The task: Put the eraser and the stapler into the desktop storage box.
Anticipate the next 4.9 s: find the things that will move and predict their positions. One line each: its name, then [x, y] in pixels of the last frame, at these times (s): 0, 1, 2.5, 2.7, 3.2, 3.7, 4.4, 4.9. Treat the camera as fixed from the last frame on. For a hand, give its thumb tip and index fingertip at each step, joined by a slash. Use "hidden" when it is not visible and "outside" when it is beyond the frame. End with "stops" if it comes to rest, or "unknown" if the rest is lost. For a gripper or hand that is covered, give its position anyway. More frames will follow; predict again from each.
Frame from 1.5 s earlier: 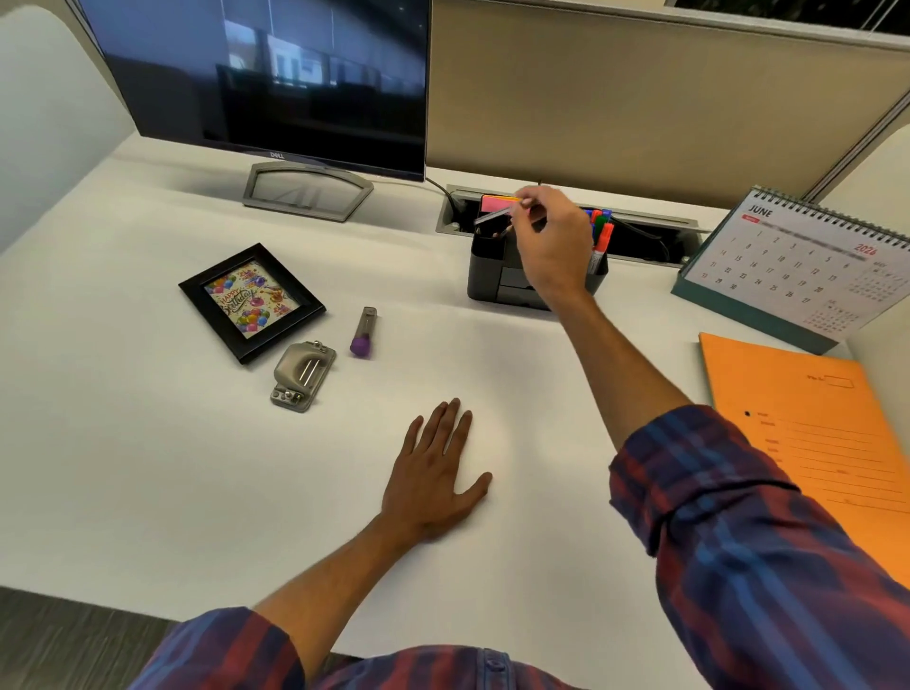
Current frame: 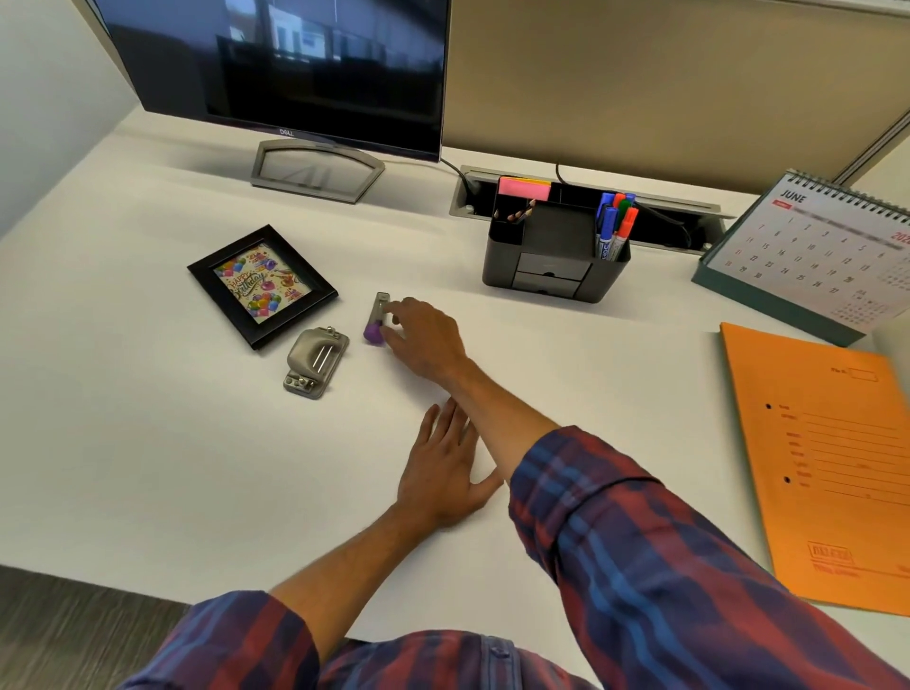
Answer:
purple-capped stick eraser: [377, 319] [456, 251] [508, 243] stops
gray metal punch-style stapler: [316, 361] [316, 361] [316, 361] [316, 361] [316, 361] [315, 363] [376, 349] [513, 247]
left hand: [508, 464]/[482, 401] [503, 459]/[482, 397] [500, 460]/[480, 402] [488, 462]/[472, 407] [436, 466]/[431, 417] [427, 467]/[423, 417] [428, 467]/[429, 419] [435, 438]/[422, 388]
right hand: [387, 324]/[386, 308] [455, 265]/[467, 252] [437, 298]/[440, 302] [398, 338]/[401, 334] [332, 360]/[330, 322] [330, 353]/[325, 330] [373, 347]/[393, 338] [508, 250]/[537, 216]

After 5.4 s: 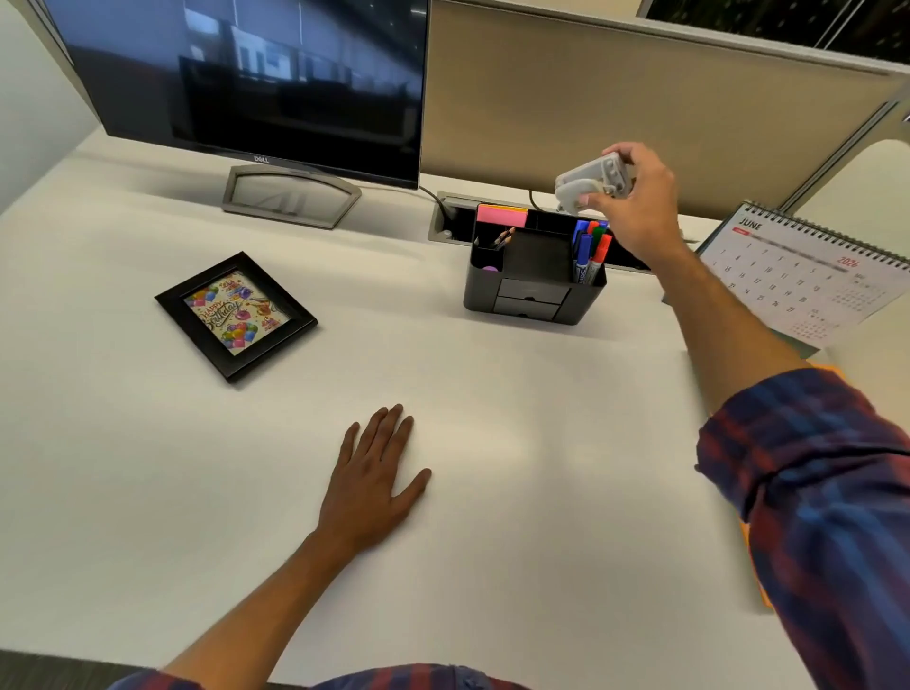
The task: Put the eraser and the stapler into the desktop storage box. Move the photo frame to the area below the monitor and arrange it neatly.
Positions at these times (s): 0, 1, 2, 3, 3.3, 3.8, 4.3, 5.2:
gray metal punch-style stapler: [591, 184] [570, 206] [558, 224] stops
left hand: [423, 469]/[408, 418] [424, 467]/[407, 416] [424, 466]/[407, 415] [426, 465]/[409, 418] [437, 423]/[418, 403] [475, 306]/[453, 278] [488, 297]/[464, 261] [407, 377]/[397, 355]
right hand: [576, 200]/[606, 161] [574, 220]/[574, 187] [574, 211]/[565, 199] [565, 293]/[573, 278] [575, 287]/[589, 272] [590, 281]/[598, 270] [590, 280]/[596, 268] [491, 355]/[494, 346]

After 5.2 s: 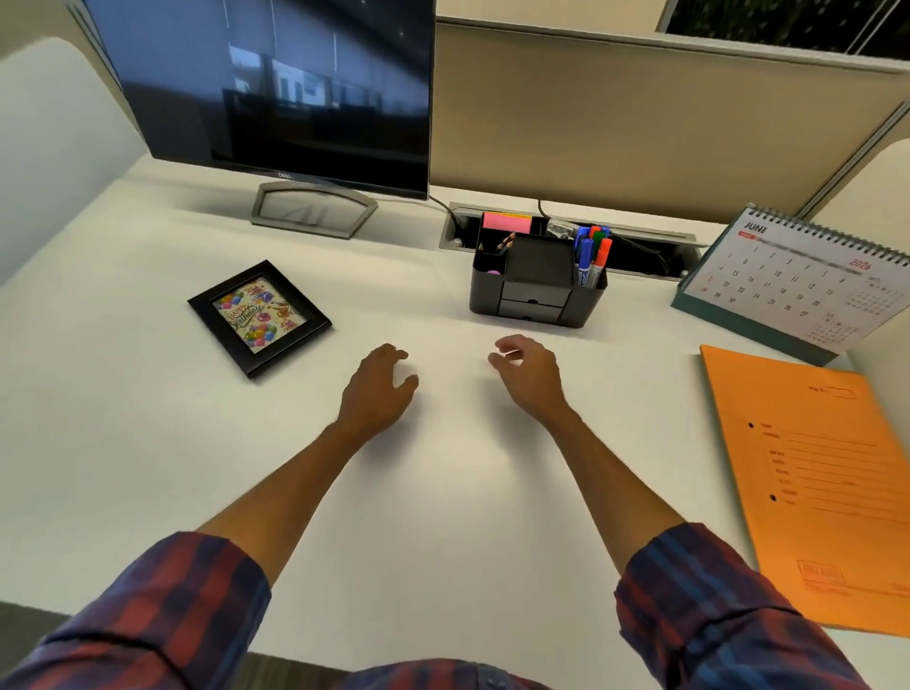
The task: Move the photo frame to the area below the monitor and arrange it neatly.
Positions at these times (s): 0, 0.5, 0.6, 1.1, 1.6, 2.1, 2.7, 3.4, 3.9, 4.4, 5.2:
black photo frame with birthday picture: [259, 317] [259, 317] [259, 317] [259, 317] [259, 317] [264, 311] [270, 262] [283, 252] [279, 245] stops
left hand: [412, 376]/[404, 355] [360, 428]/[355, 395] [354, 433]/[350, 398] [331, 426]/[332, 403] [240, 357]/[211, 351] [249, 340]/[213, 335] [255, 313]/[234, 288] [268, 300]/[254, 266] [265, 305]/[255, 259] [265, 302]/[254, 260] [273, 305]/[241, 266]
right hand: [493, 356]/[497, 347] [419, 398]/[421, 368] [414, 395]/[414, 366] [374, 373]/[376, 346] [308, 315]/[326, 308] [310, 312]/[312, 314] [322, 300]/[331, 281] [327, 288]/[336, 274] [324, 280]/[335, 273] [324, 276]/[335, 269] [326, 279]/[346, 267]

